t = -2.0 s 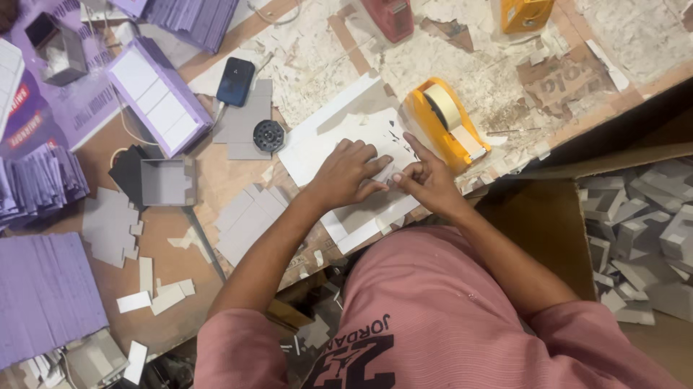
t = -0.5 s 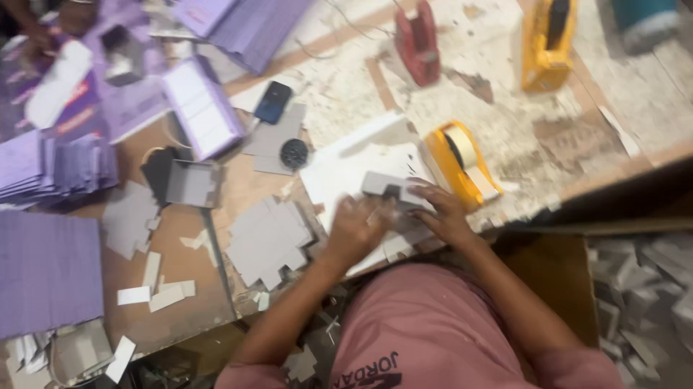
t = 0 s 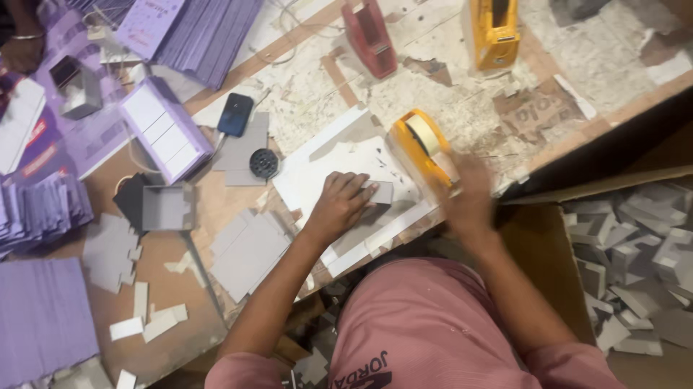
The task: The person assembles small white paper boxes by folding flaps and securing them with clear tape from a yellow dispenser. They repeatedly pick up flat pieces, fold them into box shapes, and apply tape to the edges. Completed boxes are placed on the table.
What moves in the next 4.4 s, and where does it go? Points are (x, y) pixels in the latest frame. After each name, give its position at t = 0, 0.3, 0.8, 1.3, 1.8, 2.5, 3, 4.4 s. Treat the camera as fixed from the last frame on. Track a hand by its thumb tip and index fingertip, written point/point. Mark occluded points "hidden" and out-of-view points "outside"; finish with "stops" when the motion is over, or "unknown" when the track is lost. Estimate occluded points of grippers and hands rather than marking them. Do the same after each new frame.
right hand: (437, 184)/(446, 161) (458, 170)/(458, 174) (449, 171)/(458, 170) (470, 171)/(464, 174) (429, 156)/(446, 147) (460, 169)/(470, 164) (512, 185)/(508, 187) (466, 196)/(458, 191)

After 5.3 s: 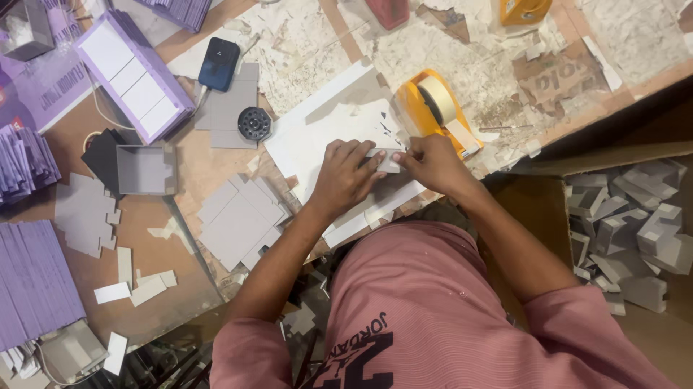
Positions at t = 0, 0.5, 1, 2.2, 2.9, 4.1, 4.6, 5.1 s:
small grey folded cardboard box: (382, 163) (382, 162) (377, 164) (377, 181) (373, 181) (378, 190) hidden hidden
flat grey cardboard box blank: (240, 220) (240, 220) (240, 220) (240, 220) (240, 220) (240, 220) (240, 220) (253, 236)
left hand: (383, 175)/(383, 152) (382, 174)/(382, 151) (375, 168)/(364, 140) (373, 199)/(378, 167) (375, 198)/(379, 166) (367, 231)/(376, 234) (258, 232)/(217, 200) (250, 250)/(203, 247)
right hand: (397, 157)/(411, 167) (394, 157)/(398, 156) (391, 164)/(399, 157) (404, 179)/(409, 153) (381, 178)/(402, 164) (427, 232)/(413, 224) (494, 220)/(493, 202) (291, 237)/(276, 203)

